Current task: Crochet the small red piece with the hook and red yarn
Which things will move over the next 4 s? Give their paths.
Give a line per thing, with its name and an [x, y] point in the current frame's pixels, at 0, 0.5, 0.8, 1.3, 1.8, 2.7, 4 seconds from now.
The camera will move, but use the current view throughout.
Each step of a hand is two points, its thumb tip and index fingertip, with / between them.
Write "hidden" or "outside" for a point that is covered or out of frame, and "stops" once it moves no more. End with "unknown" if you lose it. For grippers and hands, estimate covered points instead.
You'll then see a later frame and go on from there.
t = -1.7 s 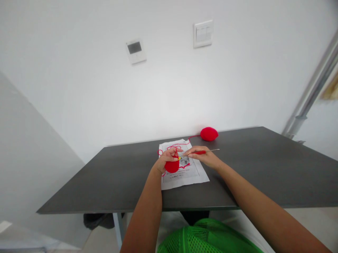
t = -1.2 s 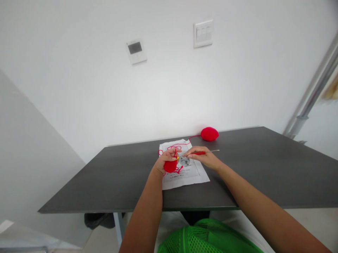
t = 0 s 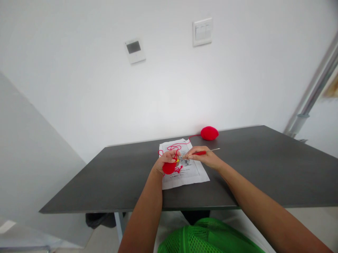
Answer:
small red crocheted piece: [169, 167] [172, 170] [173, 170] [174, 169] [175, 168] [179, 163] [182, 160]
left hand: [175, 162]/[178, 156] [178, 165]/[180, 159] [179, 165]/[181, 159] [181, 164]/[182, 158] [181, 165]/[181, 159] [184, 158]/[183, 145] [182, 153]/[182, 146]
right hand: [189, 158]/[187, 158] [190, 155]/[190, 156] [191, 154]/[190, 156] [191, 153]/[190, 155] [193, 152]/[192, 154] [188, 154]/[185, 153] [188, 151]/[186, 152]

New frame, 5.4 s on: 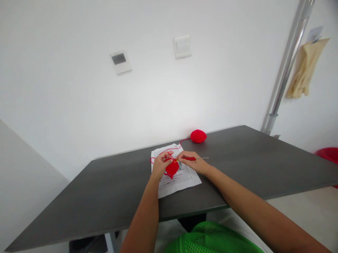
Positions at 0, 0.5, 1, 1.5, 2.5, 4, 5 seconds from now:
crochet hook with red grip: [190, 159] [188, 160] [187, 161] [187, 166] [186, 160] [189, 155] [190, 155]

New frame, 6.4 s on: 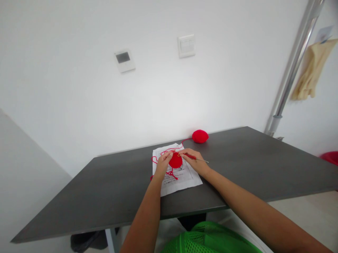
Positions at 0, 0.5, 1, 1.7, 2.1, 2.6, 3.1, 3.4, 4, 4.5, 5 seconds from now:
small red crocheted piece: [176, 161] [173, 162] [173, 166] [173, 169] [172, 166] [174, 167] [170, 166] [169, 167] [165, 169] stops
crochet hook with red grip: [192, 157] [188, 164] [190, 162] [189, 160] [190, 159] [191, 158] stops
left hand: [174, 154]/[176, 151] [171, 153]/[174, 152] [173, 155]/[174, 156] [175, 156]/[176, 157] [174, 158]/[177, 152] [177, 160]/[178, 152] [173, 159]/[175, 151] [174, 161]/[175, 153] [170, 163]/[174, 156] stops
right hand: [182, 155]/[179, 155] [179, 160]/[174, 159] [179, 161]/[175, 160] [178, 161]/[176, 162] [180, 159]/[177, 158] unknown

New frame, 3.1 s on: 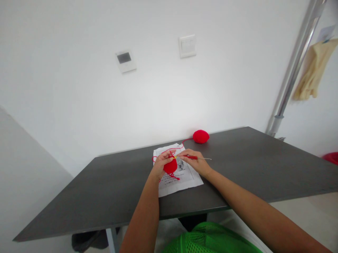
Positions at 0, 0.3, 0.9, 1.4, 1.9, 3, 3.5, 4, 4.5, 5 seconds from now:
small red crocheted piece: [171, 166] [169, 167] [165, 169] [165, 169] [166, 170] [165, 171] [166, 172] [168, 172] [171, 169] [174, 167]
left hand: [174, 159]/[175, 151] [174, 161]/[176, 153] [170, 163]/[175, 156] [171, 164]/[174, 157] [171, 164]/[175, 157] [170, 166]/[174, 160] [172, 167]/[175, 161] [173, 167]/[174, 162] [176, 164]/[176, 159] [178, 164]/[177, 157]

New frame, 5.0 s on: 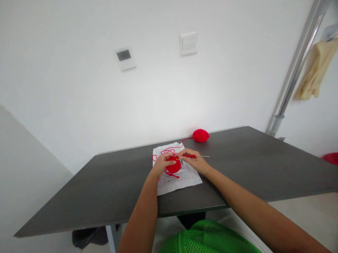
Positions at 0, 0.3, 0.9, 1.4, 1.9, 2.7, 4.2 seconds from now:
crochet hook with red grip: [191, 156] [191, 155] [192, 154] [194, 153] [194, 154] [191, 156] [186, 161]

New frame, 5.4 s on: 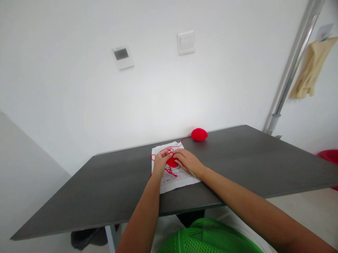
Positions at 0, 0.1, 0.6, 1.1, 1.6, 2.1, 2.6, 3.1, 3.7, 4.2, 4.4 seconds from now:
small red crocheted piece: [172, 162] [172, 162] [173, 162] [170, 163] [170, 164] stops
crochet hook with red grip: [183, 164] [183, 164] [185, 161] [187, 154] [189, 152] [190, 151] [191, 151] [188, 158] [189, 158] [189, 156] [189, 159]
left hand: [173, 154]/[173, 149] [174, 154]/[173, 149] [172, 156]/[173, 149] [170, 157]/[171, 153] [172, 158]/[171, 158] [172, 158]/[172, 157] [173, 160]/[173, 158] [173, 163]/[173, 160] [174, 161]/[175, 158] [174, 159]/[175, 150] [174, 159]/[175, 149]
right hand: [176, 161]/[171, 159] [176, 161]/[172, 159] [177, 159]/[174, 158] [179, 155]/[176, 156] [180, 154]/[178, 156] [181, 153]/[181, 154] [182, 154]/[181, 154] [179, 159]/[176, 159] stops

